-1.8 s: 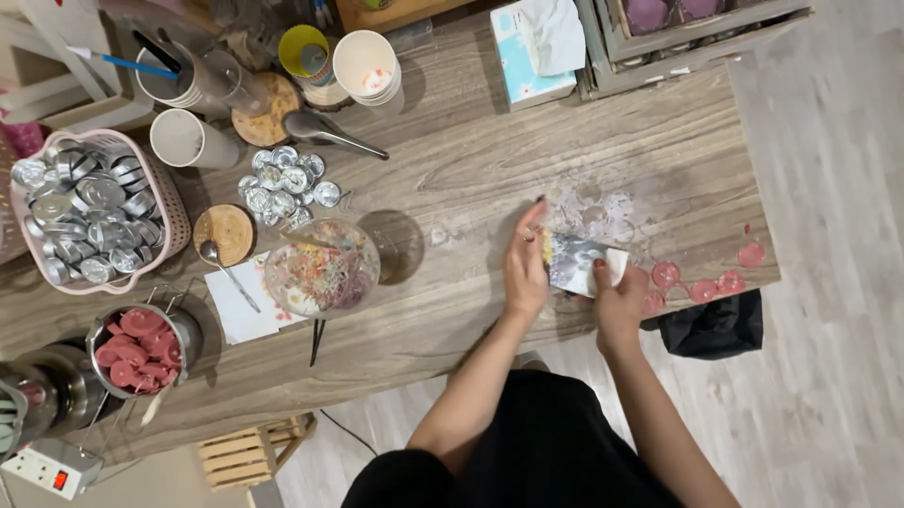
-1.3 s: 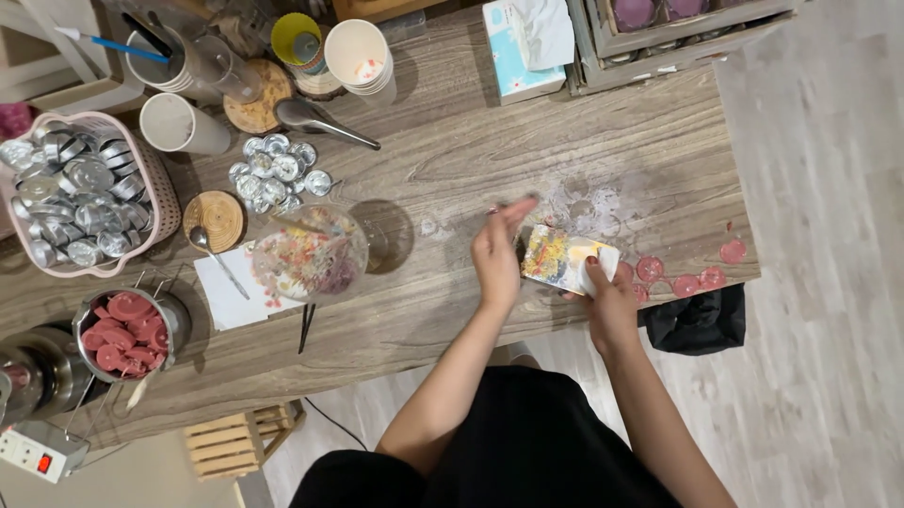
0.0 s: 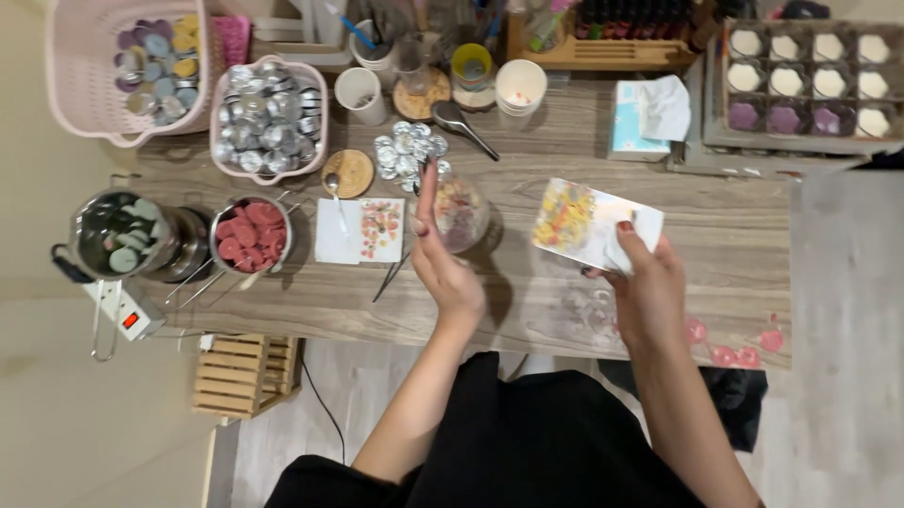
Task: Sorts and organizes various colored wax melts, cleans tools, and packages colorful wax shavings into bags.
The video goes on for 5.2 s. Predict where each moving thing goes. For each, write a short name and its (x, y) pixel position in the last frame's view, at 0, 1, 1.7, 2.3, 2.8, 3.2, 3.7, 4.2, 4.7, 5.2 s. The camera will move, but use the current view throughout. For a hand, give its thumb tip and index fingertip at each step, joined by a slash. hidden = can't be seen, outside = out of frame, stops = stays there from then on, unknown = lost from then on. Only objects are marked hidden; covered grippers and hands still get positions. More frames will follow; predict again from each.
metal scraper with white handle: (597, 227) (468, 214) (636, 264) (603, 198) (491, 183) (559, 277) (613, 262) (633, 250) (643, 247) (571, 172)
clear stemmed glass bowl of wax shavings: (458, 214) (458, 214) (479, 231) (433, 278) (376, 272) (378, 264) (391, 257) (397, 255) stops
pile of yellow wax shavings: (565, 217) (441, 202) hidden hidden hidden hidden hidden hidden hidden hidden
left hand: (426, 224)/(440, 168) (381, 180)/(415, 142) (447, 242)/(484, 223) (394, 272)/(448, 260) (330, 281)/(376, 265) (332, 269)/(381, 256) (347, 257)/(389, 243) stops
right hand: (624, 227)/(613, 220) (491, 225)/(490, 213) (648, 274)/(652, 266) (621, 196)/(622, 184) (510, 179)/(493, 174) (592, 278)/(551, 279) (647, 277)/(612, 265) (666, 265)/(632, 250) (678, 264)/(637, 242) (596, 185)/(578, 170)

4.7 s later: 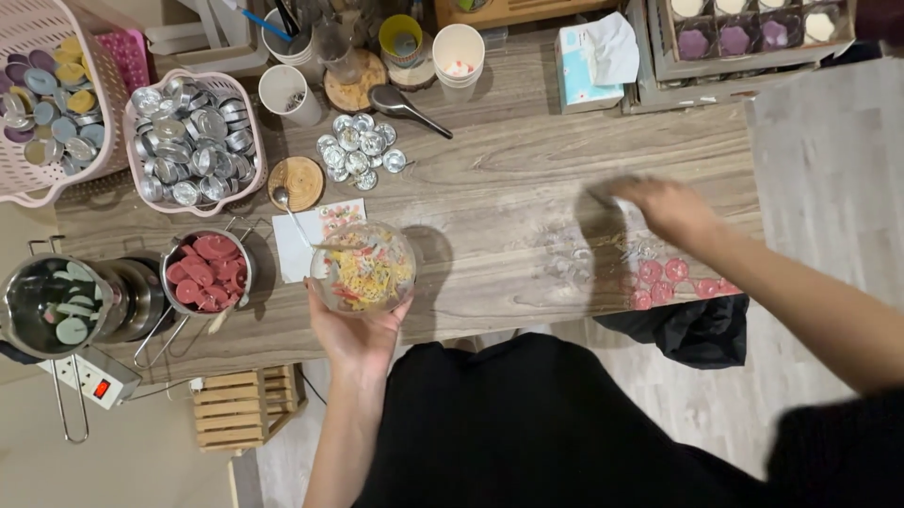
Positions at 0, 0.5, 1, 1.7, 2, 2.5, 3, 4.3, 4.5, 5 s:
metal scraper with white handle: (610, 193) (521, 133) (503, 177) (501, 253) (572, 269) (515, 272) (818, 282) (800, 247) (784, 239) (791, 226)
clear stemmed glass bowl of wax shavings: (363, 271) (361, 269) (367, 264) (369, 264) (364, 269) (374, 256) (417, 217) (515, 195) stops
left hand: (310, 283)/(353, 248) (310, 288)/(351, 255) (319, 279)/(360, 252) (320, 277)/(357, 244) (318, 278)/(357, 245) (323, 264)/(361, 232) (357, 211)/(398, 193) (498, 252)/(513, 249) (516, 248)/(529, 245) (525, 250)/(541, 250)
right hand: (647, 202)/(604, 190) (549, 141)/(527, 129) (532, 187)/(504, 176) (529, 270)/(503, 259) (607, 283)/(566, 278) (543, 295)/(512, 279) (841, 277)/(842, 273) (822, 240)/(821, 235) (802, 230)/(803, 225) (816, 217)/(813, 213)

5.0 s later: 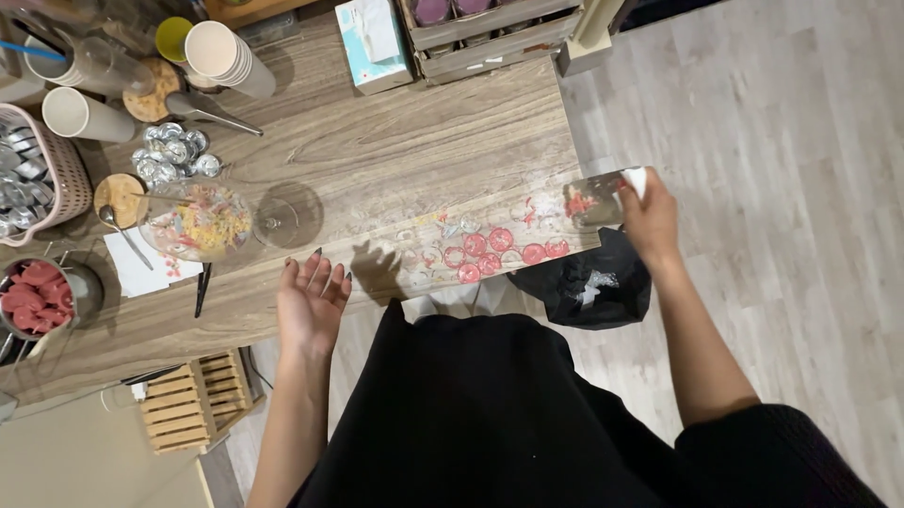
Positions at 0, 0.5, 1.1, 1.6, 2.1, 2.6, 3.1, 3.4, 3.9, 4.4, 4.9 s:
metal scraper with white handle: (605, 198) (550, 210) (547, 205) (609, 237) (600, 249) (574, 245) (579, 218) (607, 241) (561, 250) (533, 237) (492, 210)
pink wax drips and scraps: (497, 253) (497, 253) (497, 253) (497, 253) (497, 253) (494, 247) (480, 242) (480, 242) (480, 242) (475, 239) (457, 232)
left hand: (290, 263)/(317, 259) (295, 263)/(321, 260) (290, 259)/(316, 256) (293, 246)/(319, 241) (301, 244)/(329, 242) (320, 237)/(347, 237) (334, 226)/(362, 225) (342, 236)/(367, 234) (322, 247)/(347, 244) (310, 227)/(337, 226) (326, 221)/(353, 223)
right hand: (624, 186)/(626, 181) (568, 197)/(569, 188) (563, 188)/(562, 176) (625, 227)/(626, 224) (620, 239)/(621, 238) (590, 236)/(595, 236) (599, 219)/(603, 207) (623, 232)/(625, 233) (577, 242)/(580, 244) (545, 232)/(553, 234) (506, 211)/(515, 198)

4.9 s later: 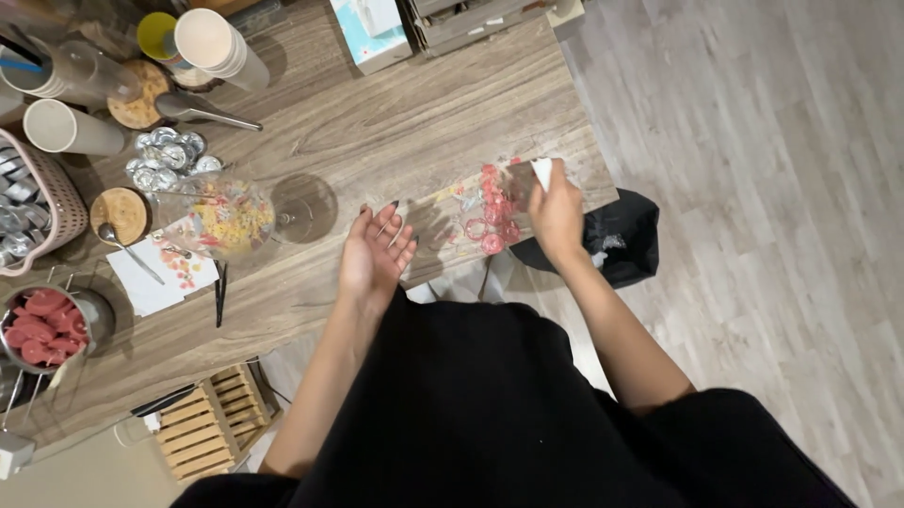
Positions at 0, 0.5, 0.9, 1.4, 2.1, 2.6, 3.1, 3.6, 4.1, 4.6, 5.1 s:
metal scraper with white handle: (528, 183) (569, 197) (541, 193) (569, 230) (562, 234) (557, 231) (549, 230) (533, 220) (535, 207) (562, 211) (532, 211)
pink wax drips and scraps: (496, 209) (499, 214) (495, 218) (497, 208) (497, 208) (495, 207) (490, 210) (498, 202) (477, 208) (487, 201) (489, 211)
left hand: (366, 210)/(393, 210) (351, 228)/(378, 225) (338, 233)/(364, 229) (331, 235)/(358, 231) (343, 217)/(371, 216) (374, 237)/(365, 221) (360, 255)/(333, 230) (389, 249)/(364, 224) (400, 240)/(375, 217) (380, 254)/(357, 237) (384, 250)/(362, 231)
right hand: (543, 182)/(551, 169) (582, 183)/(593, 179) (554, 177)/(560, 167) (583, 220)/(587, 214) (581, 228)/(587, 227) (573, 225)/(578, 226) (561, 225)/(563, 226) (547, 223)/(558, 222) (544, 207)/(553, 199) (572, 205)/(578, 204) (549, 201)/(557, 197)

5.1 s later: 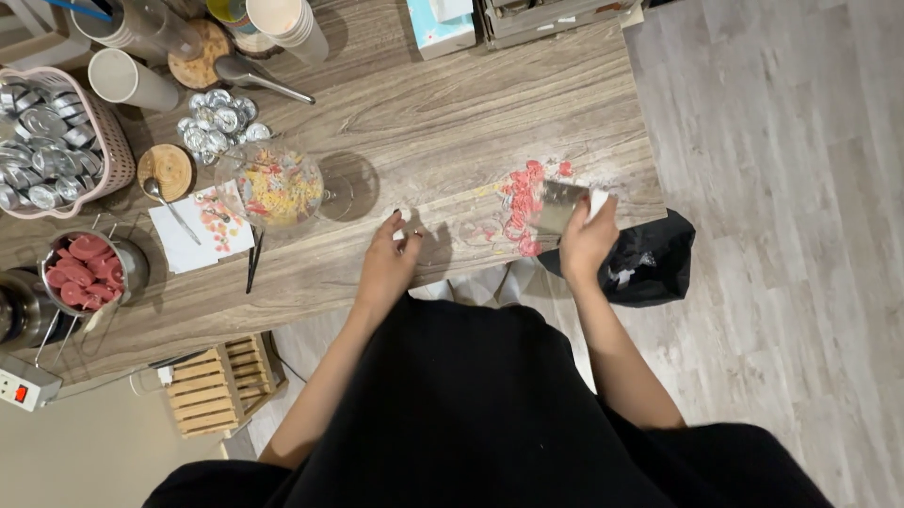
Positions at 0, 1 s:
metal scraper with white handle: (569, 207) (550, 189)
pink wax drips and scraps: (524, 203) (484, 197)
left hand: (416, 232)/(394, 210) (392, 241)/(372, 220)
right hand: (589, 198)/(598, 195) (565, 181)/(571, 176)

